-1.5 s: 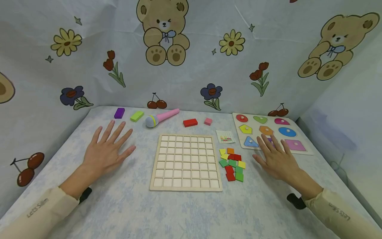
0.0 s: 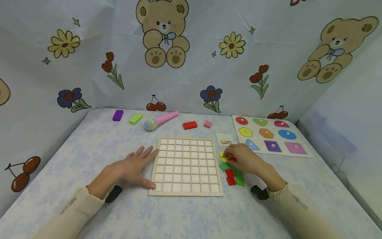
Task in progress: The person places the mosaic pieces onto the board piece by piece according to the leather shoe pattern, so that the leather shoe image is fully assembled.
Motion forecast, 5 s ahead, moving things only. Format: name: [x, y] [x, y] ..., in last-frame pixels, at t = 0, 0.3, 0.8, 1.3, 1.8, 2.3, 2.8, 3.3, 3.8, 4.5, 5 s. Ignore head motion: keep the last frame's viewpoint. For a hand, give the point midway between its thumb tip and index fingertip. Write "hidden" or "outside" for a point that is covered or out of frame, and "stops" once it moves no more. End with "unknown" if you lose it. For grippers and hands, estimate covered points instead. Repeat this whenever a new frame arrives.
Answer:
yellow mosaic tile with a rounded corner: [224, 159] [223, 159] [205, 153] [175, 156] [169, 162] stops
yellow mosaic tile with a rounded corner: [221, 154] [221, 154] [221, 154] [221, 154] [221, 154] [221, 153] [221, 153] [219, 152] [211, 148] [187, 160] [186, 161]
right hand: [227, 163] [226, 161] [207, 156] [178, 158] [173, 164] [192, 159] [223, 155] [221, 152] [211, 148] [188, 158] [190, 163]

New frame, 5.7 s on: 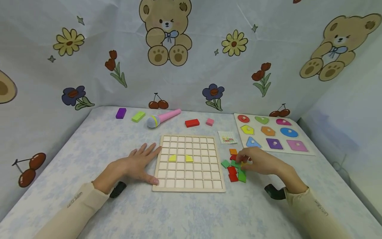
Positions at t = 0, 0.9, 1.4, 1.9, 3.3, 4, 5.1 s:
yellow square mosaic tile: [244, 164] [244, 164] [225, 164] [187, 162] [180, 166] stops
orange square mosaic tile: [233, 151] [233, 151] [233, 151] [233, 151] hidden [232, 152] [195, 155]
right hand: [240, 167] [244, 167] [223, 169] [187, 168] [222, 163] [234, 154] [196, 156]

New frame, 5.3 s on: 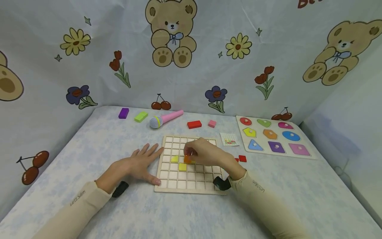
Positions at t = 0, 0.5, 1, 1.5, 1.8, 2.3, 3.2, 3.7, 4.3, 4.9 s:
orange square mosaic tile: [188, 159] [174, 165] stops
green square mosaic tile: [227, 166] [227, 166] [227, 166] [227, 166] [227, 166] [227, 166] [227, 165] [225, 163] [194, 165] [174, 173]
right hand: [189, 158] [176, 163] [176, 167] [188, 167] [208, 164] [230, 162] [231, 166] [229, 164] [197, 165] [177, 172]

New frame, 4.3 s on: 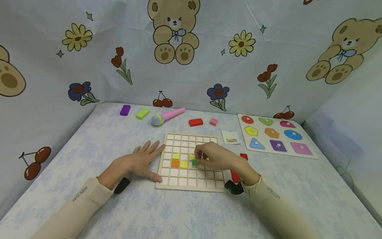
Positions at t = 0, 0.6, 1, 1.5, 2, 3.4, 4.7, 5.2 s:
green square mosaic tile: [195, 163] [175, 171] stops
red square mosaic tile: [244, 157] [244, 157] [244, 157] [244, 157] hidden [235, 154] [184, 172] [184, 173]
right hand: [199, 163] [179, 170] [179, 174] [191, 168] [229, 162] [237, 158] [185, 177] [190, 180]

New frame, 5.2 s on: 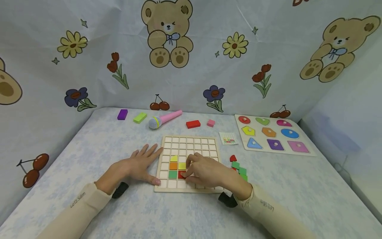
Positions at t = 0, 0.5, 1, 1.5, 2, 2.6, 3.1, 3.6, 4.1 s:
red square mosaic tile: [233, 171] [232, 171] [232, 171] [232, 171] [225, 169] [194, 174] [190, 175] stops
right hand: [188, 181] [202, 173] [230, 173] [234, 173] [226, 170] [197, 173] [195, 178] [212, 179] [240, 179]

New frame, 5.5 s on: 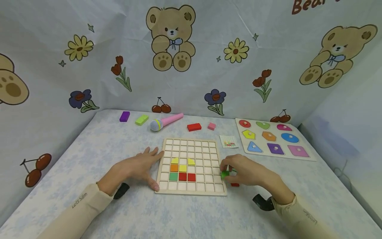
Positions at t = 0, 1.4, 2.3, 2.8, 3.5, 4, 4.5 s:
bright green square mosaic tile: [225, 175] [202, 177] stops
green mosaic tile: [243, 175] [243, 175] [243, 175] [243, 175] [242, 171] [235, 169] [213, 175]
left hand: [164, 169] [165, 161] stops
right hand: [225, 178] [202, 180] [206, 179] [233, 170] [243, 173] [235, 173] [214, 179]

